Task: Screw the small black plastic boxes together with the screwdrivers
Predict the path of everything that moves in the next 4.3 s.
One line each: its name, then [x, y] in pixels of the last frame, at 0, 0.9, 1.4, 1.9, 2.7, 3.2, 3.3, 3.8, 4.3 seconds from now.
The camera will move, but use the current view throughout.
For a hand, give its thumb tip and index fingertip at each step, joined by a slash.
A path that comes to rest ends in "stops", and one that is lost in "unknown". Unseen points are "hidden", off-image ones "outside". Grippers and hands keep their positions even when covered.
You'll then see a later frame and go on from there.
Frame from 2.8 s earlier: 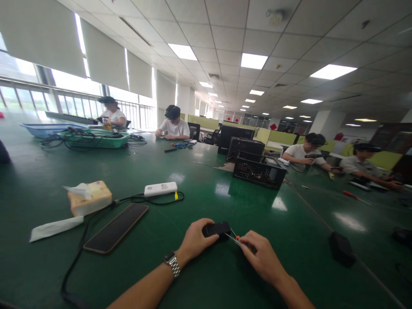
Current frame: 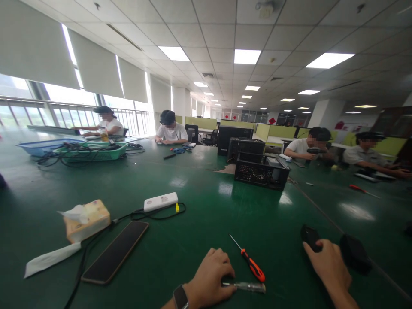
orange and black screwdriver: [250, 262] [250, 262] [250, 262] [250, 262] [250, 262] [250, 216] [252, 217] [275, 215] [250, 219]
clear-handled tester screwdriver: [246, 286] [232, 255] [225, 241] [210, 242] [216, 267] [229, 282] [227, 276] [231, 272] [231, 272]
small black plastic box: [312, 239] [325, 236] [324, 230] stops
small black plastic box: [355, 254] [355, 254] [355, 254] [313, 252] [234, 248] stops
right hand: [307, 241]/[315, 244] [319, 241]/[326, 248] [320, 237]/[327, 236] unknown

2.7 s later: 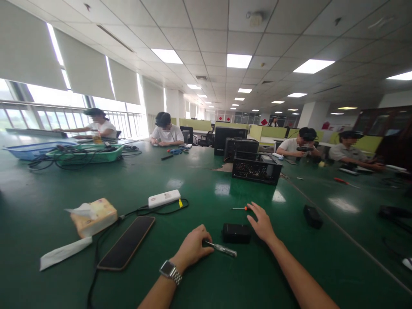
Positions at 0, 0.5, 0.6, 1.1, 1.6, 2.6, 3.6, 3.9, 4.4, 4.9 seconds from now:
orange and black screwdriver: [245, 209] [247, 206] [250, 206] [270, 201] [247, 203] [244, 206] [240, 209] [242, 209] [242, 212] [246, 215]
clear-handled tester screwdriver: [221, 248] [234, 259] [232, 254] [235, 251] stops
left hand: [214, 249]/[212, 246] [225, 255]/[221, 252] [224, 252]/[220, 249] [235, 237]/[232, 220] [234, 237]/[232, 226] stops
right hand: [250, 218]/[246, 209] [254, 211]/[252, 205] [255, 210]/[255, 207] [278, 191]/[275, 191] [251, 196]/[251, 199] [249, 200]/[249, 198] [245, 205]/[245, 202] [246, 204]/[245, 202] [242, 208]/[253, 212] [252, 212]/[251, 210]

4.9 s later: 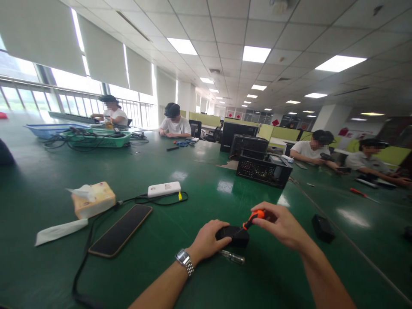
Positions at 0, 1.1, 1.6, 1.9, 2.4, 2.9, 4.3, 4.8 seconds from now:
orange and black screwdriver: [250, 221] [246, 236] stops
clear-handled tester screwdriver: [231, 256] [245, 233] [248, 234] [249, 233] [248, 232] [237, 242] [221, 306] [221, 306]
small black plastic box: [233, 236] [222, 227] [223, 228] [223, 228] [223, 228] [225, 227] [293, 228] [293, 212]
left hand: [229, 240]/[230, 227] [220, 223]/[217, 221] [220, 224]/[218, 222] [221, 226]/[218, 222] [221, 228]/[219, 223] [224, 235]/[222, 222] [222, 228]/[223, 225] [221, 228]/[222, 225]
right hand: [255, 216]/[255, 214] [254, 236]/[252, 244] [257, 236]/[256, 243] [257, 239]/[255, 240] [256, 240]/[253, 238] [243, 248]/[242, 251] [290, 226]/[296, 229] [316, 226]/[330, 225]

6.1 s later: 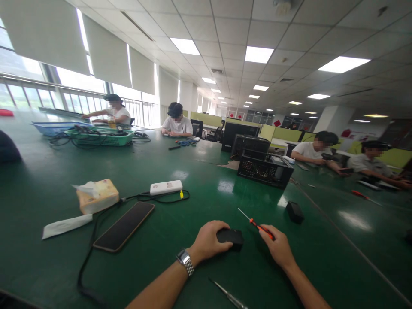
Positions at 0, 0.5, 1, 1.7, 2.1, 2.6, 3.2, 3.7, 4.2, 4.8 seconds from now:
orange and black screwdriver: [257, 227] [262, 232] [261, 227] [244, 221] [242, 221] [257, 234] stops
clear-handled tester screwdriver: [230, 296] [230, 296] [230, 296] [230, 296] [230, 296] [230, 296] [230, 296] [241, 269] [244, 247] [251, 261]
small black plastic box: [230, 239] [225, 232] [230, 238] [234, 244] [234, 243] [234, 242] [227, 233] [226, 228] [228, 230] [231, 231]
left hand: [230, 245]/[230, 230] [226, 237]/[227, 225] [231, 245]/[231, 231] [234, 253]/[235, 238] [234, 253]/[234, 237] [235, 252]/[235, 238] [228, 238]/[227, 227] [225, 232]/[223, 222] [228, 235]/[227, 225] [231, 237]/[229, 223]
right hand: [261, 231]/[259, 229] [270, 233]/[265, 231] [263, 221]/[264, 228] [243, 212]/[249, 216] [243, 213]/[247, 216] [260, 234]/[266, 239] [262, 236]/[263, 236] [241, 275]/[244, 277] [242, 249]/[247, 257] [250, 269]/[256, 274]

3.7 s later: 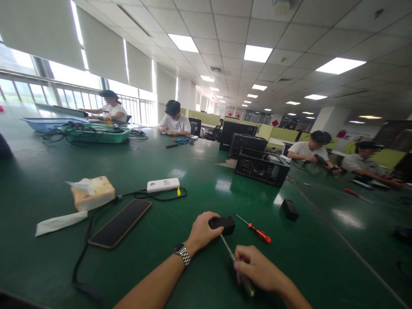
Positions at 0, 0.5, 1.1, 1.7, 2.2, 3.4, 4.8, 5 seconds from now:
orange and black screwdriver: [256, 230] [256, 230] [256, 230] [256, 230] [256, 230] [256, 230] [254, 221] [260, 221]
clear-handled tester screwdriver: [236, 263] [239, 242] [246, 256] [253, 271] [260, 289] [249, 272] stops
small black plastic box: [222, 225] [224, 226] [227, 228] [239, 241] [315, 233] stops
small black plastic box: [290, 209] [290, 209] [290, 209] [290, 209] [290, 209] [290, 209] [232, 225] [230, 226]
left hand: [221, 229]/[220, 220] [224, 232]/[223, 222] [227, 234]/[226, 220] [236, 244]/[236, 226] [266, 282]/[253, 272] [226, 230]/[225, 228] [230, 234]/[231, 209] [228, 227]/[229, 213]
right hand: [236, 270]/[239, 272] [238, 245]/[243, 253] [246, 265]/[251, 269] [245, 246]/[241, 223] [316, 230]/[327, 235] [277, 223]/[280, 217] [246, 227]/[245, 221] [253, 229]/[251, 228]

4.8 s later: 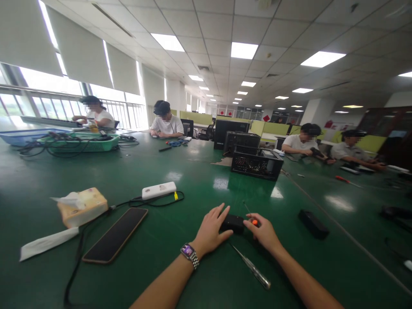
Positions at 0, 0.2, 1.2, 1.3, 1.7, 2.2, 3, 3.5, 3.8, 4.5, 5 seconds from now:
orange and black screwdriver: [252, 219] [258, 218] [255, 203] [250, 204] [248, 201] [247, 202] [242, 206] [242, 207] [238, 207] stops
left hand: [230, 233]/[230, 209] [228, 227]/[228, 212] [228, 230]/[227, 218] stops
right hand: [246, 224]/[245, 218] [253, 226]/[251, 225] [262, 190]/[262, 188] [258, 193]/[258, 190] [254, 194]/[254, 189] [254, 197]/[251, 190] [251, 198]/[248, 196] [251, 199]/[248, 196] [249, 200]/[246, 198] stops

